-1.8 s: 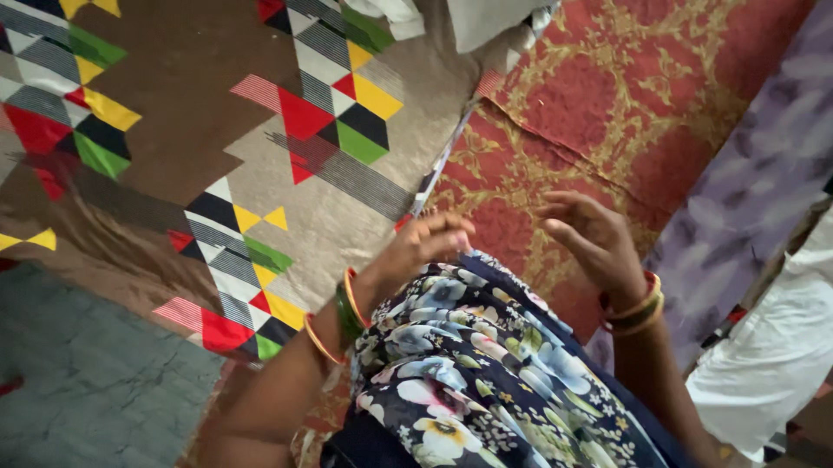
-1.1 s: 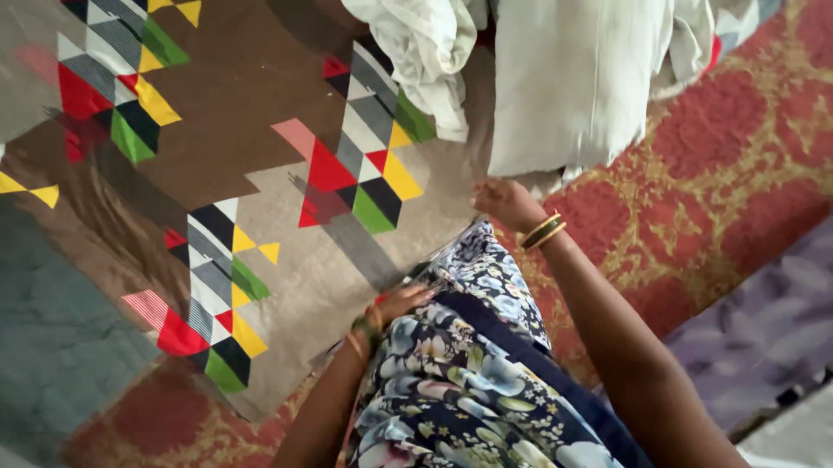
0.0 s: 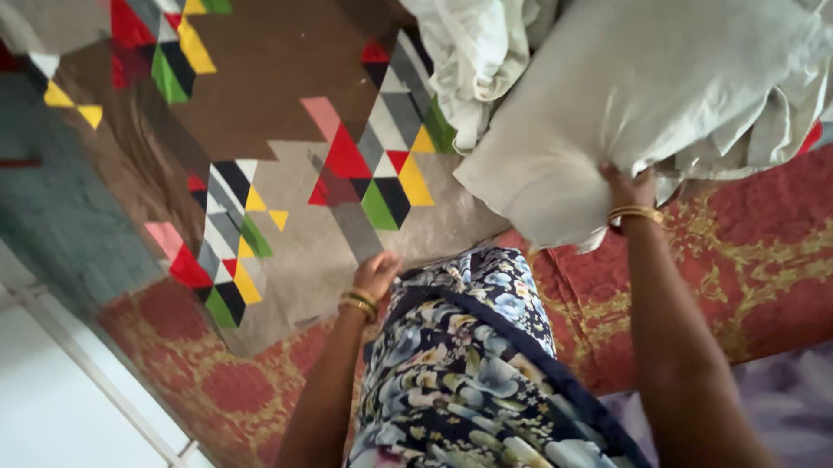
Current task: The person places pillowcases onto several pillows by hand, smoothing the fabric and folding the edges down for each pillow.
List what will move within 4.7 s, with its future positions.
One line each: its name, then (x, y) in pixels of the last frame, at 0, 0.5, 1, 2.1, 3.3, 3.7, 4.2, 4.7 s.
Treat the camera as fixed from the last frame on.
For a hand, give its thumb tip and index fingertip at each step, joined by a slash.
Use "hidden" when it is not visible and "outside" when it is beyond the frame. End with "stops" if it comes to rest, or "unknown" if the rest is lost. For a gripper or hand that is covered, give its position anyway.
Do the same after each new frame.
white pillow: (631, 104) (476, 201) (362, 230) (372, 287) (384, 271) (409, 267) (407, 279) (362, 331)
left hand: (401, 264)/(396, 257) (402, 229)/(408, 232) (335, 258)/(313, 246) (345, 306)/(324, 288) (414, 332)/(408, 310) (401, 346)/(376, 316) (322, 275)/(308, 281) (248, 349)/(262, 319)
right hand: (603, 163)/(628, 153) (500, 236)/(519, 239) (437, 275)/(446, 259) (516, 245)/(549, 219) (420, 342)/(405, 305) (495, 334)/(493, 296) (551, 205)/(584, 191) (661, 281)/(624, 240)

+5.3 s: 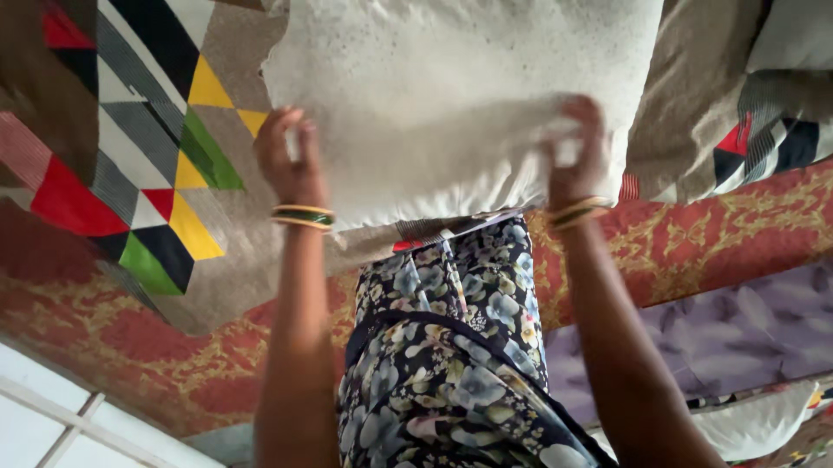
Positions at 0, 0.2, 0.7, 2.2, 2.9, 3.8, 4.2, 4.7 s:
white pillow: (456, 97) (455, 105) (444, 108) (396, 72) (407, 142) stops
white pillowcase: outside outside outside outside (629, 38) hidden outside outside
left hand: (318, 123)/(306, 115) (404, 99)/(383, 63) (394, 96)/(357, 54) (381, 79)/(349, 34) (402, 166)/(390, 139) unknown
right hand: (540, 132)/(554, 109) (393, 154)/(402, 91) (615, 79)/(636, 59) (635, 36)/(656, 16) (606, 177)/(617, 153) outside (579, 126)/(602, 80) (615, 49)/(631, 6)

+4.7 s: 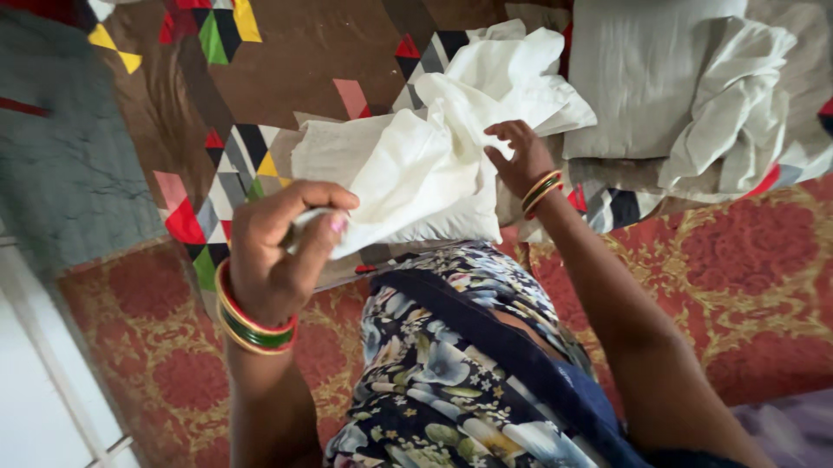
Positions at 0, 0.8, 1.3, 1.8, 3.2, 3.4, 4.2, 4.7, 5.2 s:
white pillowcase: (423, 156) (424, 238) (372, 158) (401, 189) (482, 156) (482, 156) (506, 168) (403, 147) (307, 180)
left hand: (336, 218)/(348, 206) (291, 332)/(299, 324) (205, 373)/(205, 363) (363, 311)/(363, 304) (312, 329)/(306, 310) (342, 317)/(342, 303) (400, 297)/(400, 289) (263, 240)/(260, 233) (366, 296)/(371, 287)
right hand: (486, 152)/(488, 134) (458, 165)/(463, 143) (560, 74)/(557, 72) (531, 185)/(535, 187) (671, 113)/(688, 94) (681, 149)/(701, 137) (667, 168)/(673, 149) (482, 26)/outside (464, 34)/outside

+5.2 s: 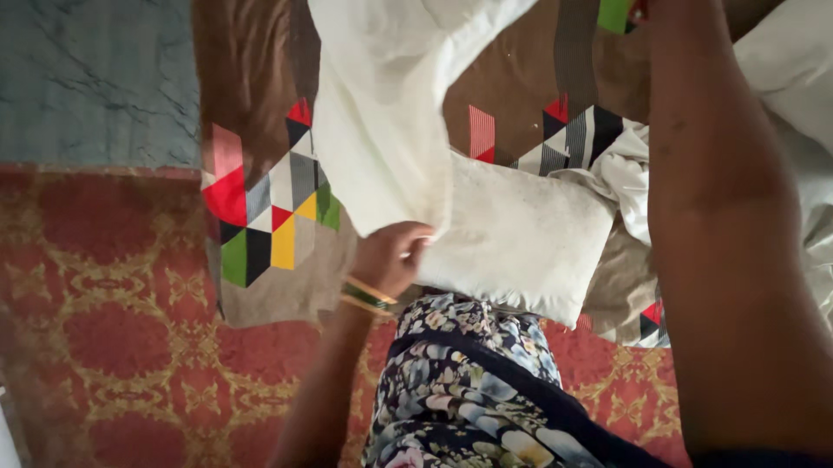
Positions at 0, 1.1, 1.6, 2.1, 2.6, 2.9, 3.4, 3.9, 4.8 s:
white pillow: (508, 234) (512, 225) (673, 244) (685, 84) stops
white pillowcase: (391, 78) (382, 94) (428, 142) (427, 149) (430, 157) (438, 154) (437, 121) (462, 99) (466, 116)
left hand: (425, 237)/(431, 229) (414, 230)/(424, 218) (422, 320)/(423, 321) (359, 217)/(351, 208) (339, 175)/(299, 173) (341, 171)/(329, 174) unknown
right hand: (609, 6)/outside (535, 248)/(550, 203) (757, 286)/(785, 277) (722, 100)/(730, 82) (502, 101)/(524, 61) (543, 110)/(551, 102) (646, 166)/(653, 148) (623, 144)/(616, 145) (626, 91)/(615, 96)

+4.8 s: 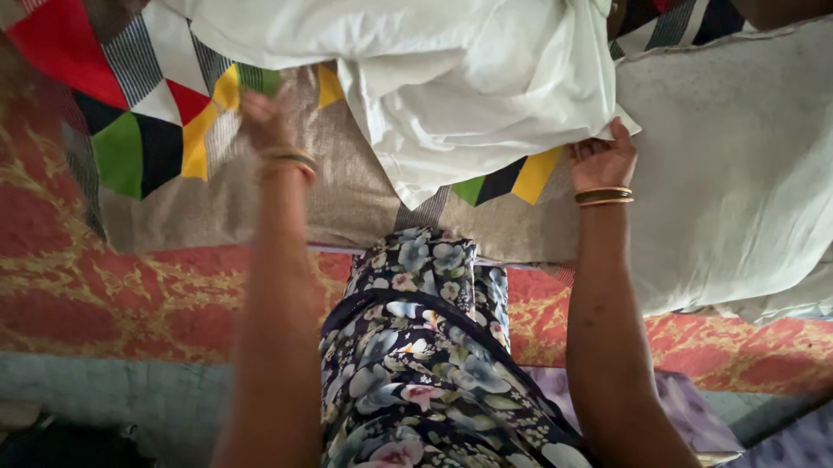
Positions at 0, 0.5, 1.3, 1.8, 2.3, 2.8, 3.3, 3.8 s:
white pillow: (726, 169) (726, 169) (726, 169) (695, 173) (615, 238) (501, 262) (500, 229) (431, 231)
white pillowcase: (449, 78) (473, 79) (386, 98) (344, 159) (344, 159) (344, 159) (381, 145) (463, 71)
left hand: (284, 84)/(259, 81) (405, 176)/(391, 164) (348, 227)/(310, 218) (581, 171)/(536, 128) (520, 230)/(460, 180) (389, 191)/(374, 178) (364, 81)/(353, 81) (347, 64)/(344, 68)
right hand: (617, 119)/(598, 114) (614, 133)/(609, 136) (651, 183)/(671, 173) (713, 168)/(819, 143) (622, 231)/(701, 197) (550, 264)/(603, 232) (569, 282)/(607, 250) (510, 237)/(534, 209)

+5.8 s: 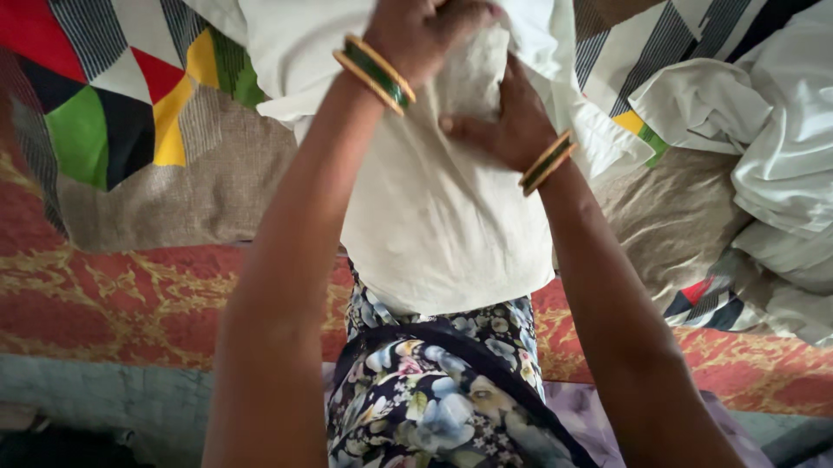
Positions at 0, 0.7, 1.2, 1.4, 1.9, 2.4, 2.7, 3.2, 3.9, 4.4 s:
white pillow: (449, 182) (453, 172) (446, 161) (450, 141) (471, 133) (447, 184) (488, 191) (473, 196) (439, 181) (399, 121)
white pillowcase: hidden (460, 56) (442, 50) (429, 30) (396, 31) (377, 71) (428, 81) (463, 99) (442, 88) hidden
right hand: (450, 123)/(477, 49) (545, 133)/(588, 105) (487, 201)/(519, 146) (509, 160)/(538, 108) (506, 129)/(563, 63) (470, 135)/(502, 75) (503, 87)/(551, 38) (533, 193)/(598, 176) (532, 173)/(491, 148) (542, 94)/(480, 80)

